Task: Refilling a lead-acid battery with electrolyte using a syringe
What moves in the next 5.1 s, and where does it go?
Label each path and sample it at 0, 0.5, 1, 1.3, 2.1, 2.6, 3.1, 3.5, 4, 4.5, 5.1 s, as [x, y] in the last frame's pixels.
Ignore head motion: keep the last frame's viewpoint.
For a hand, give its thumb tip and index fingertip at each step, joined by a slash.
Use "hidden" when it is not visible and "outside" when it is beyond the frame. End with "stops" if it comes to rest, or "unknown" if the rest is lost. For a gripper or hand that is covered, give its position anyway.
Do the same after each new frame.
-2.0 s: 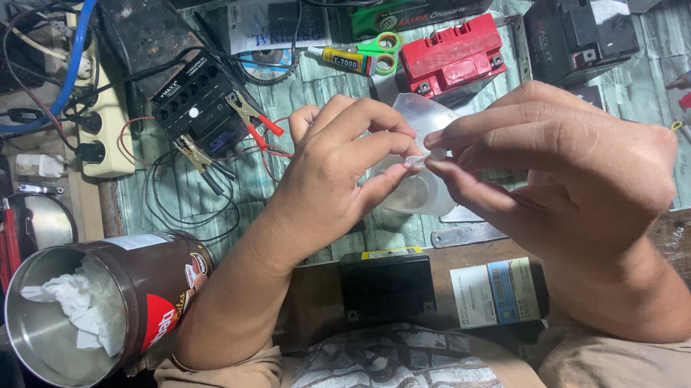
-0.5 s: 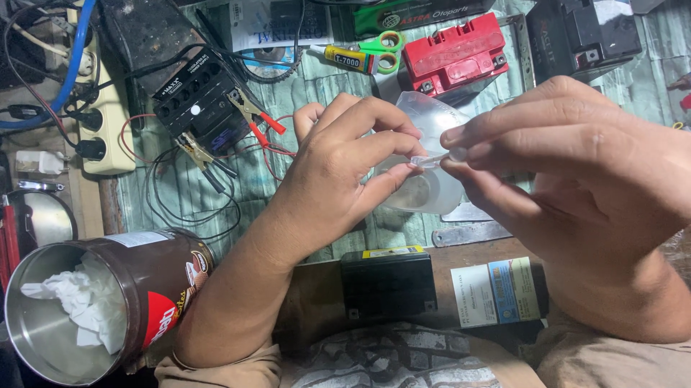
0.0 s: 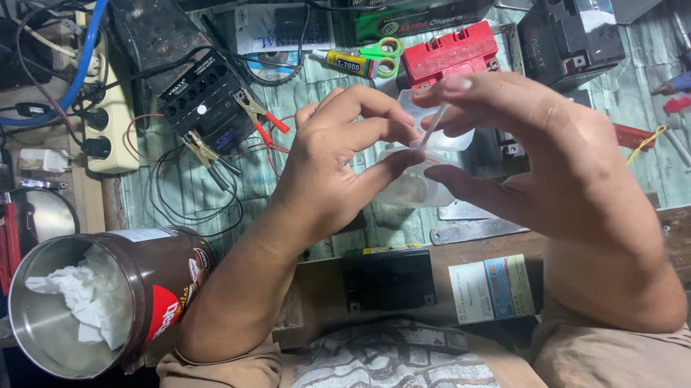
thin clear syringe with white plunger and blue needle hub: [425, 142] [424, 146] [431, 141] [438, 135] [563, 291] [506, 294] [508, 299] [523, 303] [494, 296] stops
left hand: [423, 159]/[417, 149] [411, 168]/[413, 154] [408, 175]/[397, 134] [369, 232]/[350, 180] [377, 333]/[376, 252] [379, 320]/[376, 257] stops
right hand: [430, 169]/[466, 83] [418, 168]/[443, 94] [422, 168]/[462, 84] [426, 152]/[503, 69] [572, 303]/[555, 278] [500, 298]/[557, 325] [496, 301]/[492, 279] [505, 302]/[506, 288] [491, 298]/[513, 281] [479, 292]/[528, 300] [553, 300]/[478, 290]

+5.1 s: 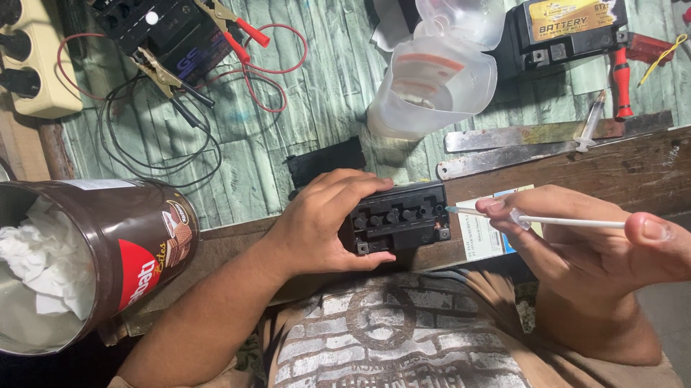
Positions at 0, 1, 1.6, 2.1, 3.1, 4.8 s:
thin clear syringe with white plunger and blue needle hub: [521, 218] [518, 219] [515, 218] [512, 217] [501, 218] hidden
left hand: [394, 259]/[387, 186] [394, 259]/[387, 188] [394, 259]/[386, 188] [394, 260]/[387, 188] [393, 259]/[387, 187] [395, 66]/outside
right hand: [600, 214]/[500, 219] [501, 218]/[591, 215] [495, 222]/[599, 232] [497, 221]/[593, 230] [503, 223]/[551, 228] unknown

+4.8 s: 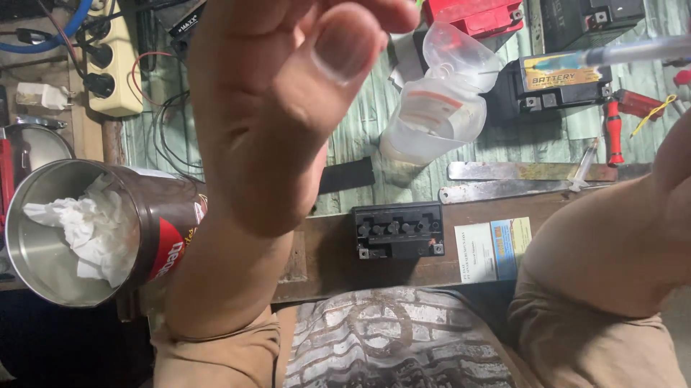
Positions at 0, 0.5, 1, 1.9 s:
thin clear syringe with white plunger and blue needle hub: hidden [479, 60] [456, 58] [445, 78]
left hand: [391, 95]/[398, 32] [490, 63]/outside [470, 70]/[459, 6] [456, 95]/[455, 48]

